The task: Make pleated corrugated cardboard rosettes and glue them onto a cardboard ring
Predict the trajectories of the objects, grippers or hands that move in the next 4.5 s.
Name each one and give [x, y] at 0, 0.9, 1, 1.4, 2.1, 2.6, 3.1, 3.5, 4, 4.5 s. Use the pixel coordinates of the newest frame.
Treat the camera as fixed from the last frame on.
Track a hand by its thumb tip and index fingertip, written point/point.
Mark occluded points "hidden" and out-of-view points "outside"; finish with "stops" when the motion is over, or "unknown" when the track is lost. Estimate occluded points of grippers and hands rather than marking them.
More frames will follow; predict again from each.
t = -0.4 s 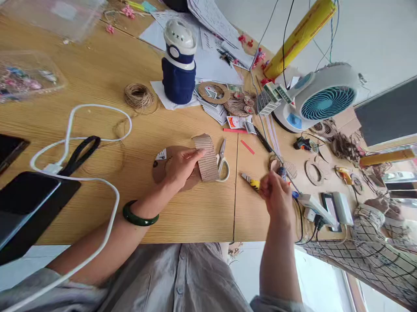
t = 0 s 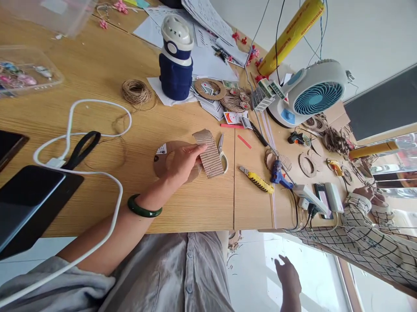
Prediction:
corrugated cardboard strip: [209, 153] [207, 148] [206, 148] [205, 147] [202, 146] [198, 142] [196, 142] [186, 132] stops
white-handled scissors: [222, 153] [222, 153] [222, 153] [222, 153] [222, 153] [222, 153] [219, 149] [219, 152] [230, 150] [209, 155]
left hand: [207, 144]/[209, 148] [204, 143]/[204, 154] [204, 143]/[204, 154] [204, 143]/[204, 151] [201, 143]/[201, 148] [199, 141]/[196, 141] [196, 135]/[195, 136] [191, 135]/[192, 129] [189, 132]/[188, 120] [193, 134]/[189, 130]

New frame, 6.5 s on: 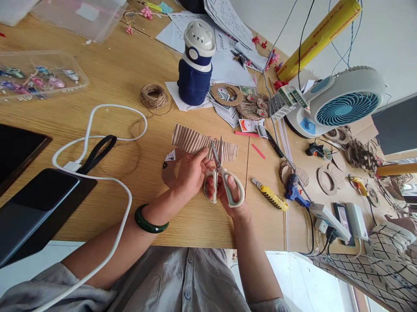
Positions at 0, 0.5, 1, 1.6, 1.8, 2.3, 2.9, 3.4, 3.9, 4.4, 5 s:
corrugated cardboard strip: [204, 145] [204, 146] [203, 141] [218, 160] [219, 164] [219, 163] [219, 167] [214, 157] [211, 152] [205, 147] [203, 146]
white-handled scissors: [220, 171] [237, 168] [239, 162] [232, 157] stops
left hand: [212, 147]/[210, 151] [210, 149]/[209, 147] [205, 143]/[199, 156] [223, 164]/[216, 173] [222, 166]/[211, 174] [224, 165]/[211, 175] [226, 168]/[218, 176] [217, 157]/[211, 168] [214, 151]/[210, 158] [202, 141]/[198, 146] [201, 140]/[197, 145]
right hand: [228, 174]/[211, 177] [252, 168]/[228, 165] [238, 165]/[241, 159] [228, 161]/[227, 161] [233, 161]/[229, 164] [234, 173]/[230, 171] [232, 174]/[228, 176] [299, 238]/[298, 237] [303, 284]/[296, 281] [225, 200]/[240, 185] [189, 206]/[203, 184]

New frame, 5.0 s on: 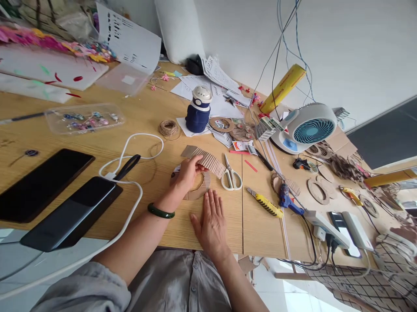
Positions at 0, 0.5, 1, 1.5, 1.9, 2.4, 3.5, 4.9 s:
corrugated cardboard strip: [205, 159] [206, 161] [206, 160] [205, 162] [205, 162] [212, 168] [209, 172] [225, 190]
left hand: [203, 155]/[200, 159] [203, 157]/[201, 159] [205, 158]/[203, 161] [204, 158]/[201, 162] [205, 159]/[202, 163] [210, 162]/[206, 166] [206, 151]/[211, 156] [202, 192]/[202, 177]
right hand: [193, 212]/[205, 192] [203, 227]/[206, 205] outside/[298, 311] [196, 217]/[205, 195] [267, 276]/[268, 259] [279, 234]/[274, 224] [216, 180]/[214, 188] [232, 194]/[228, 202]

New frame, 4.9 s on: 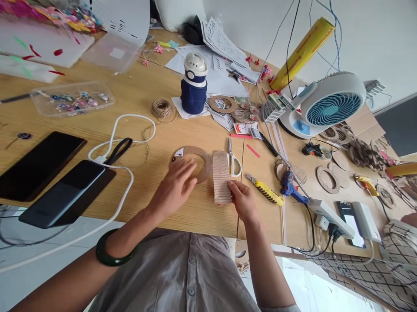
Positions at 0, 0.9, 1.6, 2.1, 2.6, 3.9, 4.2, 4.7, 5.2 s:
corrugated cardboard strip: [221, 177] [203, 188] [224, 188] [224, 187] [197, 195] [215, 183] stops
large cardboard ring: [190, 165] [190, 165] [190, 165] [190, 165] [190, 165] [187, 159] [197, 172] stops
left hand: [196, 178]/[197, 163] [199, 199]/[200, 211] [191, 198]/[194, 180] [194, 189]/[195, 175] [198, 194]/[200, 203] [171, 158]/[185, 162] [173, 162]/[186, 170] [177, 173]/[182, 165] [181, 176]/[185, 170]
right hand: [227, 181]/[224, 189] [206, 198]/[207, 209] [229, 197]/[226, 206] [230, 194]/[228, 206] [205, 202]/[208, 216] [226, 183]/[225, 175] [216, 178]/[210, 176] [217, 181]/[213, 184] [219, 182]/[217, 188]

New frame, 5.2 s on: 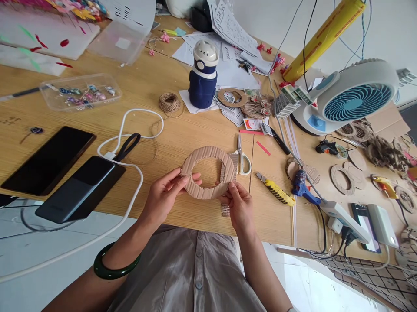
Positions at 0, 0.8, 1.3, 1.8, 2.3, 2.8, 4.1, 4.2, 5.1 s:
large cardboard ring: [208, 172] [208, 169] [205, 173] [206, 175] [205, 176] [207, 174] [200, 161] [194, 151] [190, 139]
left hand: [191, 175]/[194, 169] [195, 184]/[196, 178] [184, 174]/[187, 175] [184, 174]/[188, 175] [181, 173]/[188, 175] [182, 174]/[187, 172] [180, 170]/[180, 166] [176, 162]/[176, 160] [208, 183]/[212, 183]
right hand: [229, 182]/[226, 187] [225, 184]/[224, 188] [224, 185]/[222, 188] [225, 184]/[223, 186] [226, 184]/[223, 186] [228, 183]/[225, 185] [236, 182]/[233, 178] [239, 185]/[238, 180] [229, 193]/[231, 179]

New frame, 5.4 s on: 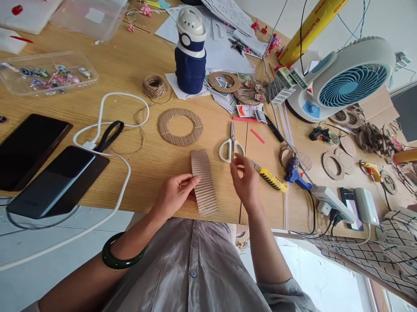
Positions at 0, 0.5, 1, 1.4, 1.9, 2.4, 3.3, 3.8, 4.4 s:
white-handled scissors: [232, 143] [232, 146] [254, 171] [235, 197] [235, 197] [233, 240] [224, 234] stops
left hand: [203, 178]/[201, 186] [201, 183]/[199, 179] [202, 187]/[200, 183] [210, 188]/[209, 182] [215, 204]/[211, 212] [217, 207]/[215, 213] stops
right hand: [231, 163]/[230, 154] [228, 153]/[236, 148] [252, 163]/[247, 161] [224, 200]/[225, 192] [230, 199]/[228, 194] [229, 269]/[224, 248] [215, 251]/[214, 240] [216, 248]/[216, 242] [215, 250]/[214, 239]

